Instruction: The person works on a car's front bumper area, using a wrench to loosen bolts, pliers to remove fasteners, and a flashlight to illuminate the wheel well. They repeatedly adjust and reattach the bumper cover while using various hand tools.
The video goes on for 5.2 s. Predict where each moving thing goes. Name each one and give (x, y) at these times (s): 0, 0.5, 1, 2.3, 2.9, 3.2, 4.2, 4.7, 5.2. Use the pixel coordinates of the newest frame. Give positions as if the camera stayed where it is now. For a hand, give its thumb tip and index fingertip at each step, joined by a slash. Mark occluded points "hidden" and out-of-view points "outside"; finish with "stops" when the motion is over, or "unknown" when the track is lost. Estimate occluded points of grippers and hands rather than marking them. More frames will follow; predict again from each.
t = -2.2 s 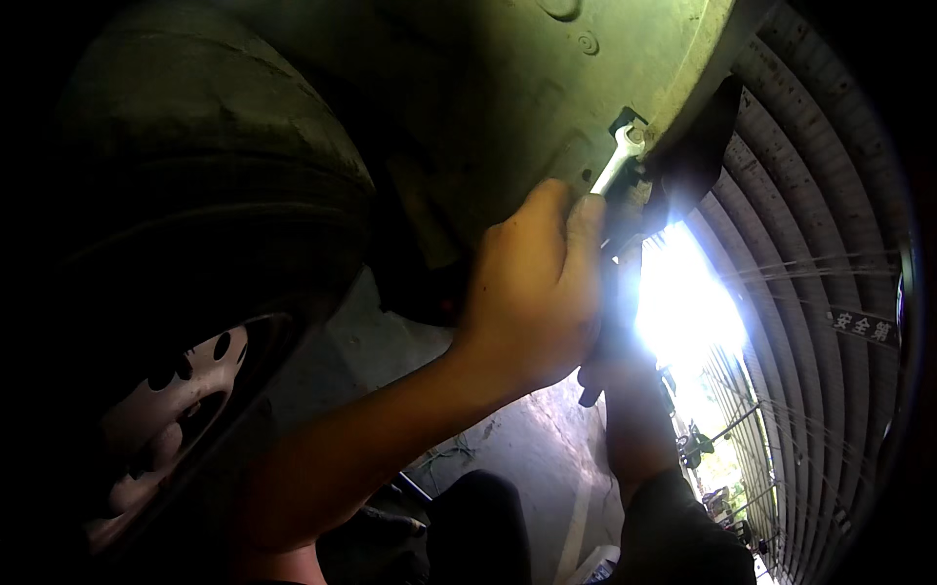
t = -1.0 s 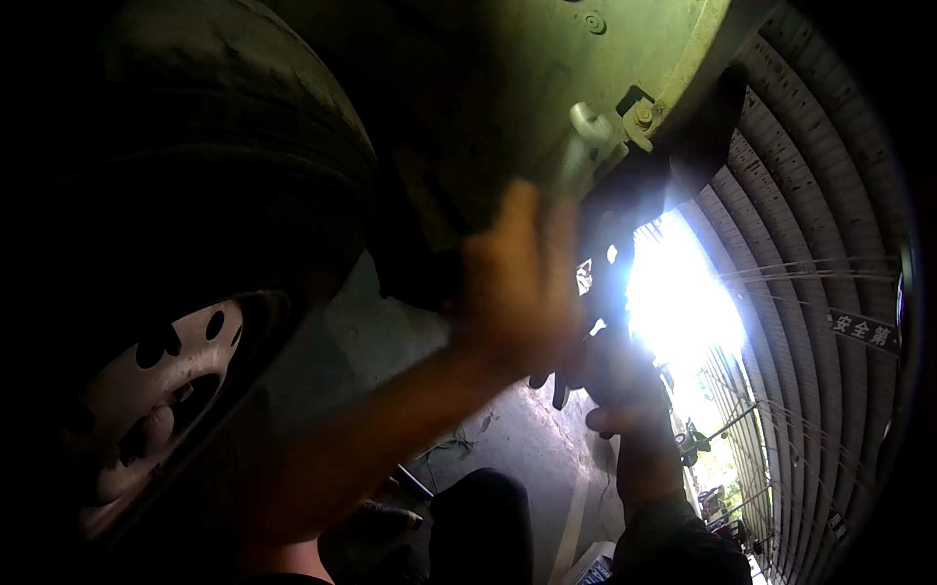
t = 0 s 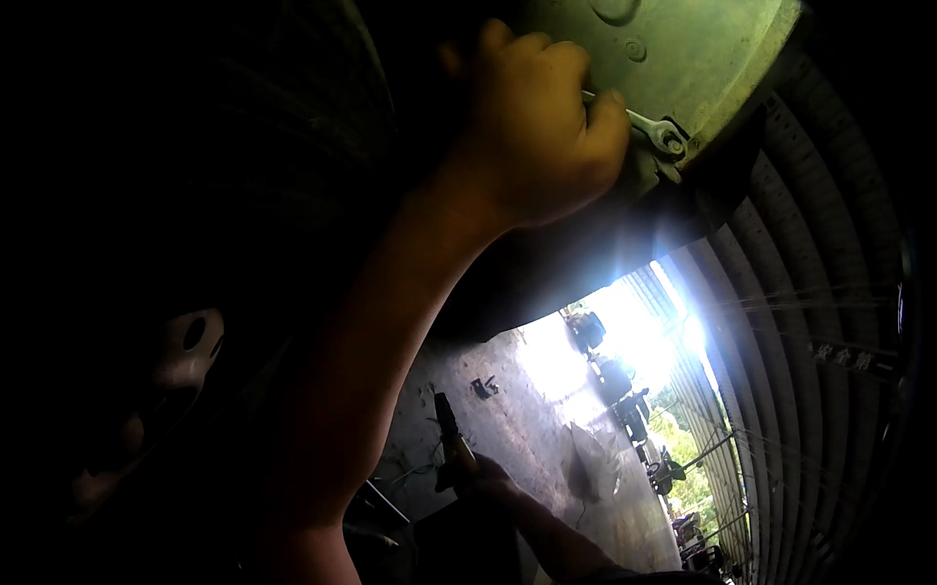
silver open-end wrench: (637, 121) (637, 125) (639, 139) (671, 130) (655, 113) (637, 101) (600, 84) stops
yellow-handled pliers: (454, 443) (447, 448) (447, 451) (426, 454) (465, 444) (551, 346) (638, 236) stops
left hand: (610, 92)/(565, 98) (614, 107)/(574, 129) (611, 125)/(586, 157) (652, 111)/(627, 133) (641, 116)/(615, 110) (641, 103)/(613, 111) (610, 100)/(591, 105) (611, 113)/(588, 100) (614, 136)/(583, 90)
right hand: (469, 493)/(444, 458) (462, 497)/(437, 470) (457, 493)/(435, 471) (445, 504)/(425, 479) (467, 507)/(450, 463) (537, 435)/(520, 328) (629, 402)/(596, 223) (633, 414)/(604, 226) (638, 419)/(597, 227)

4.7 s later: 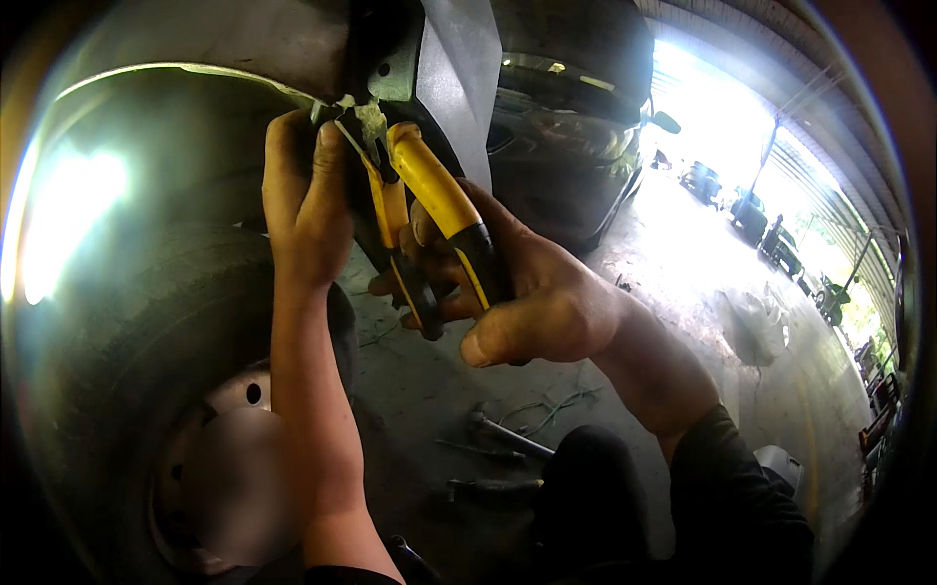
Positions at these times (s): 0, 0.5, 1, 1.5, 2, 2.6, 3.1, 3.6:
yellow-handled pliers: (413, 197) (420, 199) (433, 192) (433, 219) (437, 206) (421, 210) (422, 207) (455, 268)
left hand: (332, 124)/(337, 112) (342, 141)/(325, 114) (339, 141)/(326, 116) (320, 143)/(326, 119) (308, 135)/(325, 117) (320, 132)/(340, 110) (329, 128)/(338, 112) (343, 134)/(335, 117)
right hand: (471, 357)/(417, 188) (471, 363)/(418, 190) (469, 355)/(416, 196) (478, 374)/(416, 218) (472, 338)/(433, 226) (502, 345)/(426, 200) (471, 333)/(423, 223) (498, 355)/(463, 285)

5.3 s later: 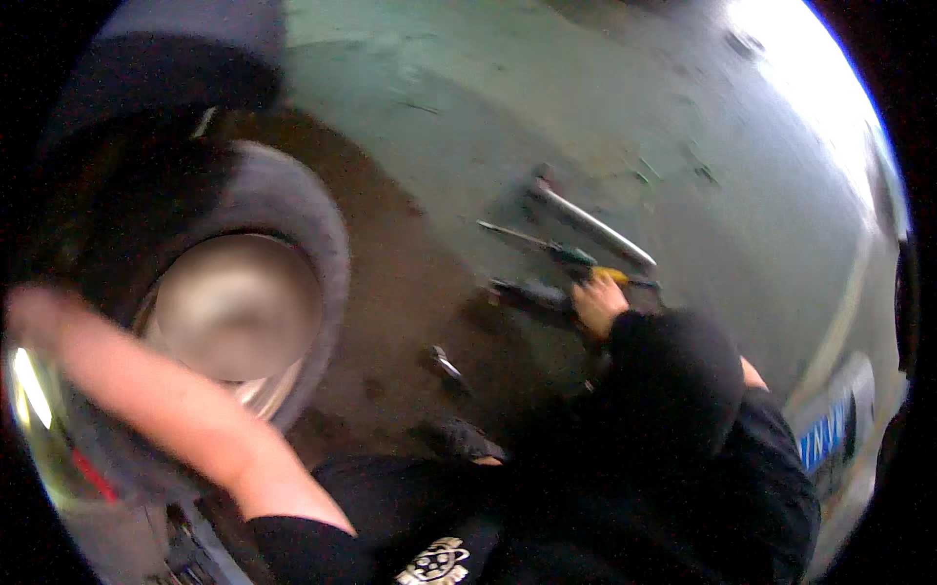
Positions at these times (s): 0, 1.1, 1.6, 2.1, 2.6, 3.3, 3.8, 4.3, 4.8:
yellow-handled pliers: (609, 276) (593, 308) stops
black cordless ratchet: (536, 298) (116, 187) (87, 191) (70, 203) (99, 136) (76, 151) (102, 146) (83, 161) (119, 110)
right hand: (578, 306)/(577, 289) (208, 356)/(209, 233) (137, 290)/(151, 169) (107, 291)/(120, 179) (148, 224)/(155, 117) (133, 269)/(166, 126) (136, 256)/(175, 121) (129, 289)/(144, 120) (159, 212)/(205, 77)

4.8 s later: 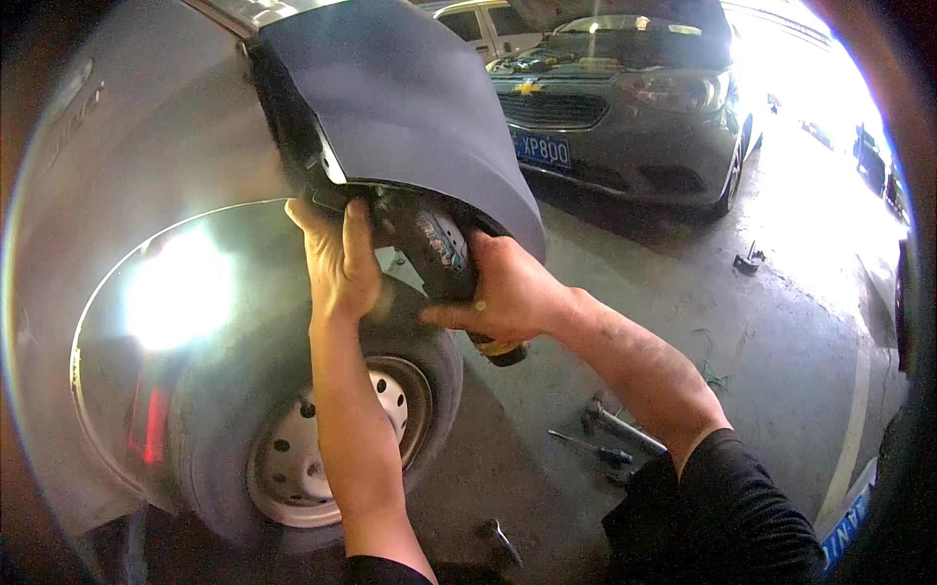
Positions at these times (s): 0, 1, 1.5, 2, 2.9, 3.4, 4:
silver open-end wrench: hidden hidden hidden (326, 172) (327, 137) stops
black cordless ratchet: (435, 249) (438, 248) (446, 239) (468, 229) (500, 253) (531, 244) hidden
left hand: (350, 195)/(306, 179) (342, 181)/(345, 191) (350, 178)/(341, 195) (334, 172)/(354, 191) (340, 157)/(351, 157) (324, 153)/(360, 159) (335, 154)/(379, 165)
right hand: (430, 320)/(465, 266) (441, 318)/(469, 263) (445, 308)/(465, 262) (446, 297)/(453, 252) (481, 271)/(491, 236) (510, 269)/(518, 225) (512, 243)/(514, 201)

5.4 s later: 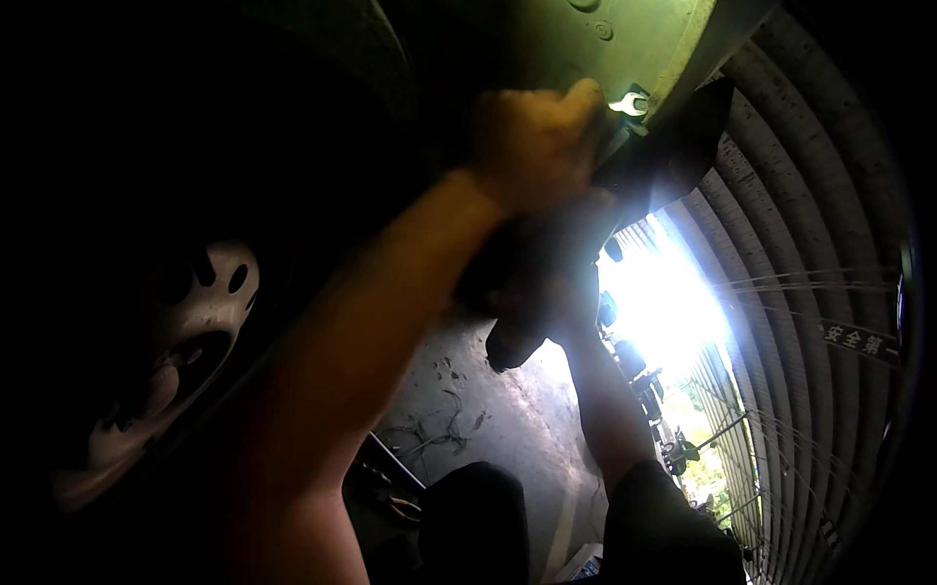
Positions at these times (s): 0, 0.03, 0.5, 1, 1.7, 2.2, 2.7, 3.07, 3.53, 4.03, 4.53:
silver open-end wrench: (615, 107) (615, 103) (618, 120) (606, 129) (617, 99) (524, 110) (396, 145) (546, 352) (622, 316) (547, 305) (608, 317)
black cordless ratchet: (549, 263) (551, 264) (524, 335) (525, 315) (532, 311) (394, 483) (349, 508) (381, 511) (381, 511) hidden hidden
left hand: (606, 114)/(578, 111) (603, 111)/(576, 107) (616, 130)/(593, 150) (615, 139)/(590, 139) (616, 124)/(600, 128) unknown
right hand: (514, 283)/(519, 275) (516, 282)/(520, 275) (521, 279)/(529, 243) (531, 309)/(521, 266) (506, 358)/(462, 314) (410, 514)/(404, 493) (370, 531)/(368, 513) (501, 491)/(499, 504) (721, 483)/(714, 488) unknown

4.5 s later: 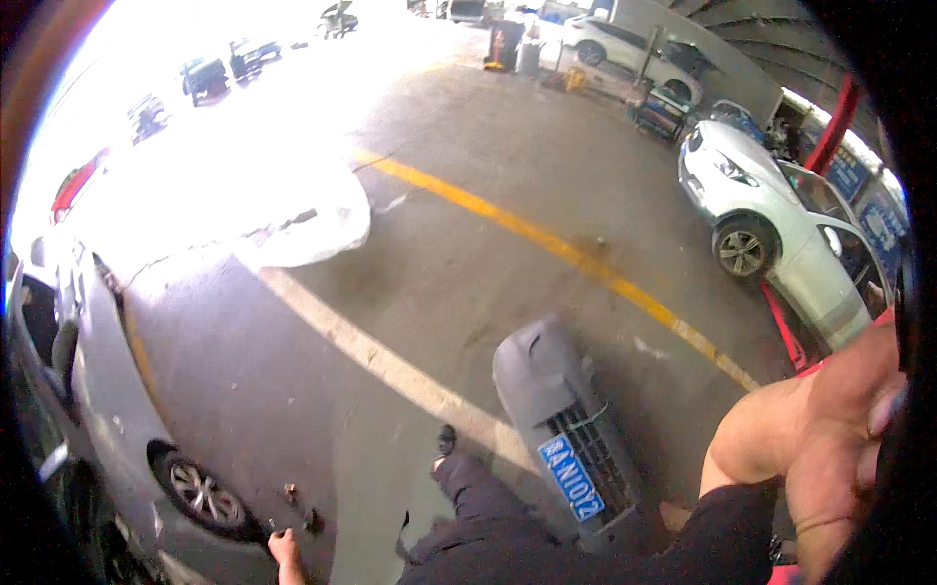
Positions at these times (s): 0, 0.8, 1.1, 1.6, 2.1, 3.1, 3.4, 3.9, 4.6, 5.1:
silver open-end wrench: (272, 526) (323, 305) (374, 216) (466, 152) (502, 124) (566, 111) (594, 97) (603, 101) (614, 87) hidden
left hand: (291, 530)/(290, 534) (332, 314)/(327, 319) (377, 220)/(371, 226) (464, 152)/(461, 156) (503, 127)/(499, 128) (568, 112)/(567, 112) (595, 97)/(591, 99) (604, 101)/(602, 102) (616, 88)/(615, 90) (633, 104)/(635, 107)

